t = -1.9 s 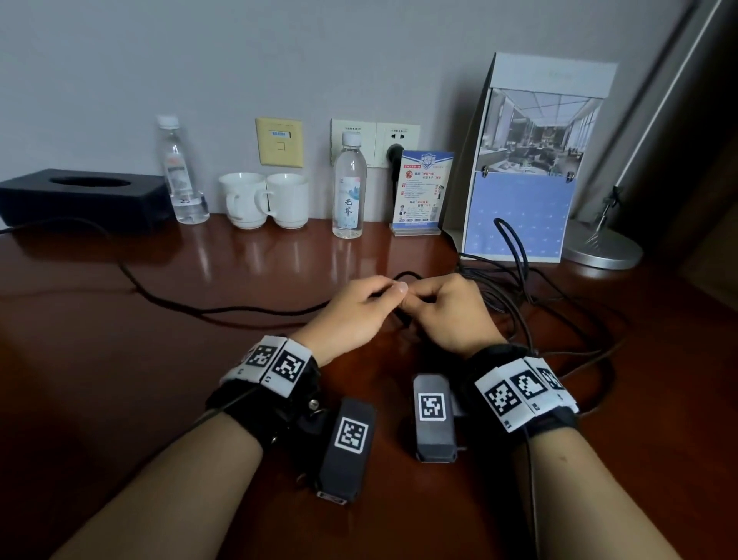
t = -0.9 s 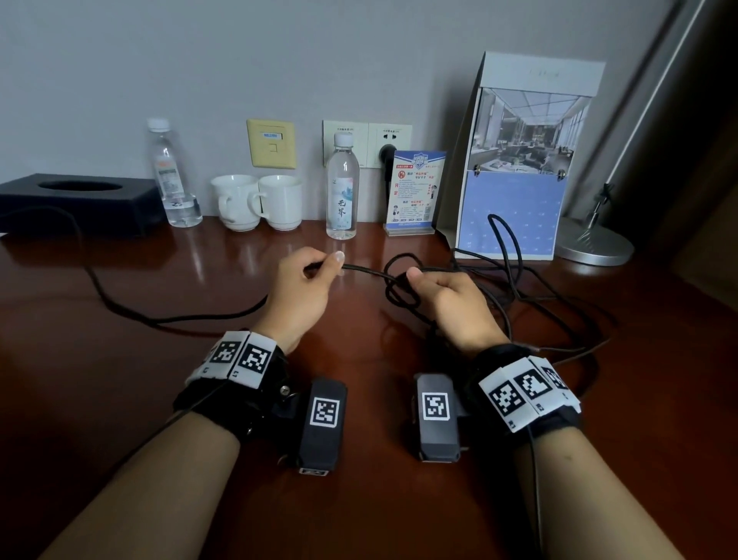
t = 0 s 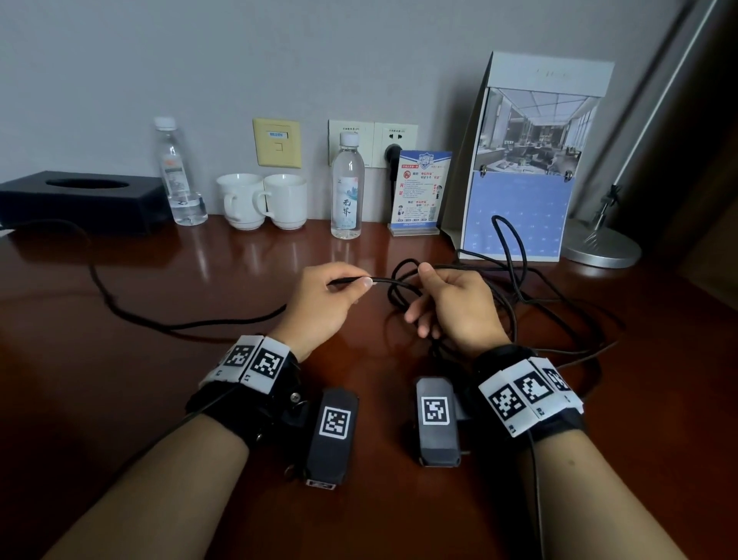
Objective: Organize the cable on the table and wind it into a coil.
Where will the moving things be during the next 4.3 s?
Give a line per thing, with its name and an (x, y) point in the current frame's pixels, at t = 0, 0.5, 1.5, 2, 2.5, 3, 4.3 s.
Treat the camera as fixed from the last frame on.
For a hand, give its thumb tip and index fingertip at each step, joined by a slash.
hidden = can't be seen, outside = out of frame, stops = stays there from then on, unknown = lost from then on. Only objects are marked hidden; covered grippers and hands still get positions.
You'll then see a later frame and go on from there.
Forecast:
long black cable: (398, 284) (401, 296) (395, 269) (389, 270) (390, 295) (386, 290) (393, 257)
left hand: (366, 278)/(373, 279) (345, 304)/(356, 302) (347, 298)/(349, 294) (367, 281)/(370, 285) (365, 282)/(355, 290) (348, 267)/(354, 278) (338, 262)/(302, 270)
right hand: (423, 263)/(411, 287) (442, 257)/(445, 232) (430, 256)/(432, 296) (409, 264)/(403, 296) (439, 282)/(425, 274) (370, 310)/(399, 266) (437, 298)/(413, 263)

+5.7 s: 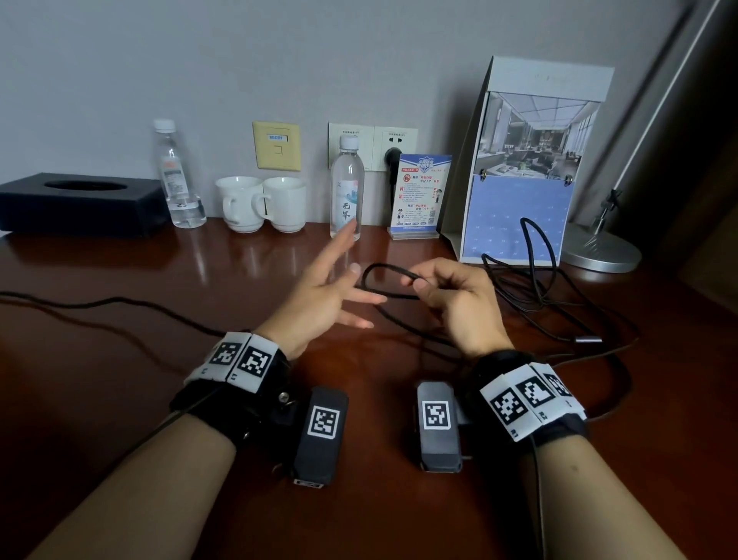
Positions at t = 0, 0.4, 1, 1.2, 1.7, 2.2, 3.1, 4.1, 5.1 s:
long black cable: (401, 296) (402, 305) (387, 290) (403, 296) (412, 274) (418, 285) (437, 276) (437, 247) (403, 296)
left hand: (360, 264)/(354, 217) (361, 275)/(347, 307) (313, 232)/(308, 255) (300, 230)/(287, 247) (316, 253)/(311, 215) (385, 284)/(381, 308) (294, 240)/(293, 270) (364, 281)/(361, 265) (314, 247)/(353, 274)
right hand: (413, 283)/(407, 284) (460, 257)/(456, 252) (395, 314)/(378, 286) (410, 303)/(405, 299) (422, 278)/(418, 271) (407, 291)/(430, 231) (479, 292)/(446, 261) (436, 310)/(449, 246) (407, 301)/(402, 282)

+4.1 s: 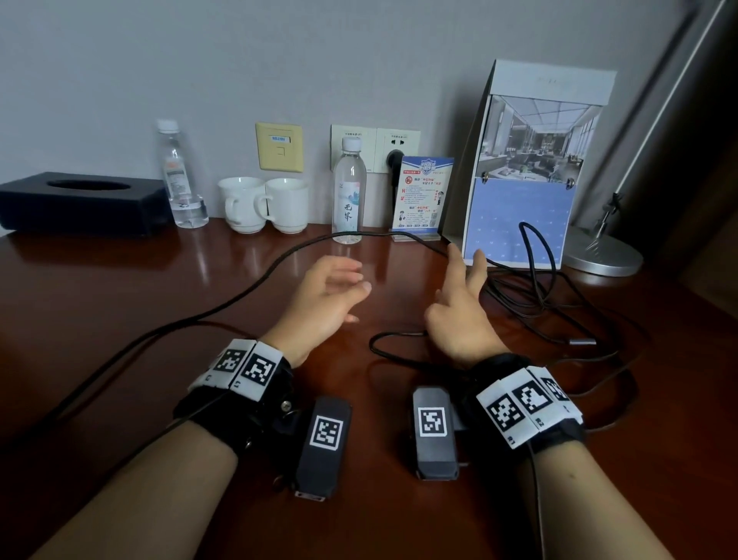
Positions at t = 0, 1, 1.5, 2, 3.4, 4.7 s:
long black cable: (438, 249) (404, 298) (406, 265) (387, 300) (417, 312) (426, 302)
left hand: (365, 283)/(362, 267) (316, 248)/(354, 275) (234, 262)/(263, 268) (380, 280)/(388, 291) (395, 300)/(376, 330) (379, 285)/(370, 309)
right hand: (437, 312)/(451, 248) (408, 303)/(403, 284) (420, 278)/(420, 300) (383, 303)/(374, 297) (389, 318)/(382, 326) (386, 290)/(394, 308)

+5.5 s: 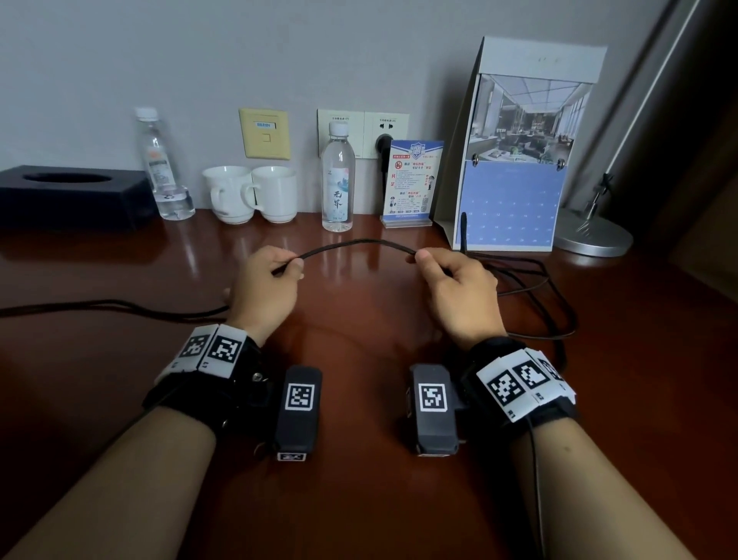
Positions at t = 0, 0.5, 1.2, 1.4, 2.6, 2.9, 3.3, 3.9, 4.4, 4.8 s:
long black cable: (398, 246) (407, 288) (385, 263) (387, 266) (384, 281) (378, 290) (376, 287) (389, 281) (379, 277) (373, 293)
left hand: (300, 255)/(309, 257) (384, 283)/(379, 292) (309, 238)/(302, 259) (300, 245)/(302, 259) (306, 257)/(307, 268) (371, 281)/(379, 282) (367, 274)/(365, 296) (313, 249)/(298, 278) (321, 257)/(304, 284) (347, 272)/(326, 296)
right hand: (424, 248)/(410, 257) (383, 282)/(381, 289) (404, 259)/(407, 280) (407, 261)/(410, 280) (411, 269)/(414, 285) (379, 286)/(385, 296) (383, 285)/(389, 284) (410, 296)/(402, 273) (388, 282)/(388, 279) (402, 255)/(386, 253)

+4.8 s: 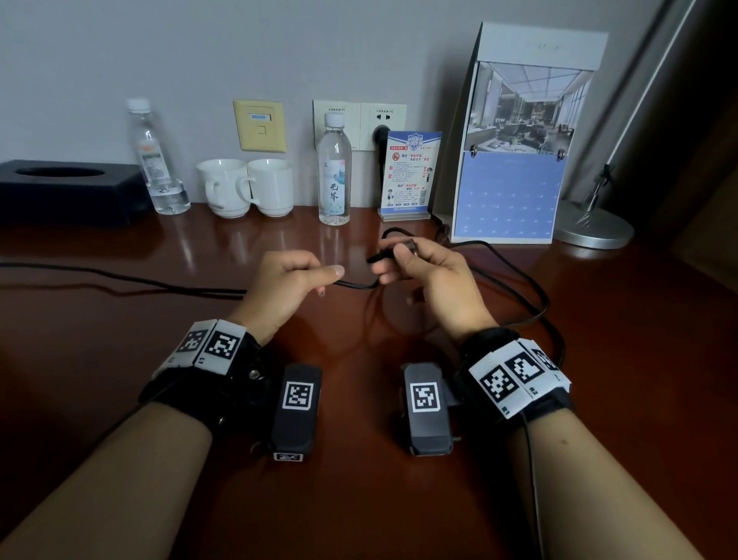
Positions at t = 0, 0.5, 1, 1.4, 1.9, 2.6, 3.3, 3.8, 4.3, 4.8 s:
long black cable: (369, 286) (371, 287) (373, 266) (387, 275) (379, 270) (369, 265) (375, 279) (382, 288) (372, 285) (373, 310)
left hand: (342, 265)/(321, 290) (355, 266)/(340, 283) (333, 242)/(320, 265) (313, 234)/(299, 257) (324, 248)/(311, 264) (316, 237)/(304, 262) (301, 217)/(290, 261) (237, 231)/(234, 247) (258, 226)/(250, 239) (242, 225)/(235, 237)
right hand: (398, 248)/(381, 245) (368, 260)/(366, 308) (386, 269)/(388, 281) (427, 298)/(428, 254) (434, 222)/(436, 212) (424, 275)/(431, 255) (381, 286)/(378, 260) (433, 264)/(437, 258) (412, 281)/(399, 217) (395, 303)/(398, 288)

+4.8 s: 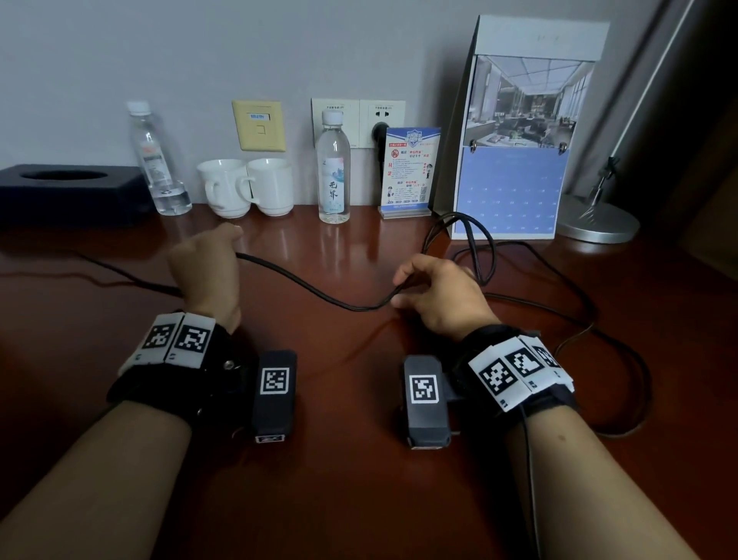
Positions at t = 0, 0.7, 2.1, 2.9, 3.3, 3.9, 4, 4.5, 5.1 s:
long black cable: (371, 307) (367, 274) (364, 265) (373, 264) (368, 289) (375, 284) (376, 290) (366, 283) (417, 260)
left hand: (239, 225)/(232, 236) (342, 251)/(350, 275) (344, 259)/(343, 274) (287, 232)/(293, 239) (351, 273)/(361, 270) (367, 296)/(369, 304) (366, 296)/(367, 305) (355, 292)/(353, 295) (319, 253)/(320, 252)
right hand: (394, 301)/(397, 286) (382, 273)/(390, 273) (375, 269)/(386, 278) (413, 277)/(413, 276) (379, 288)/(379, 288) (397, 233)/(384, 280) (413, 236)/(394, 284) (427, 226)/(426, 273) (461, 242)/(448, 261)

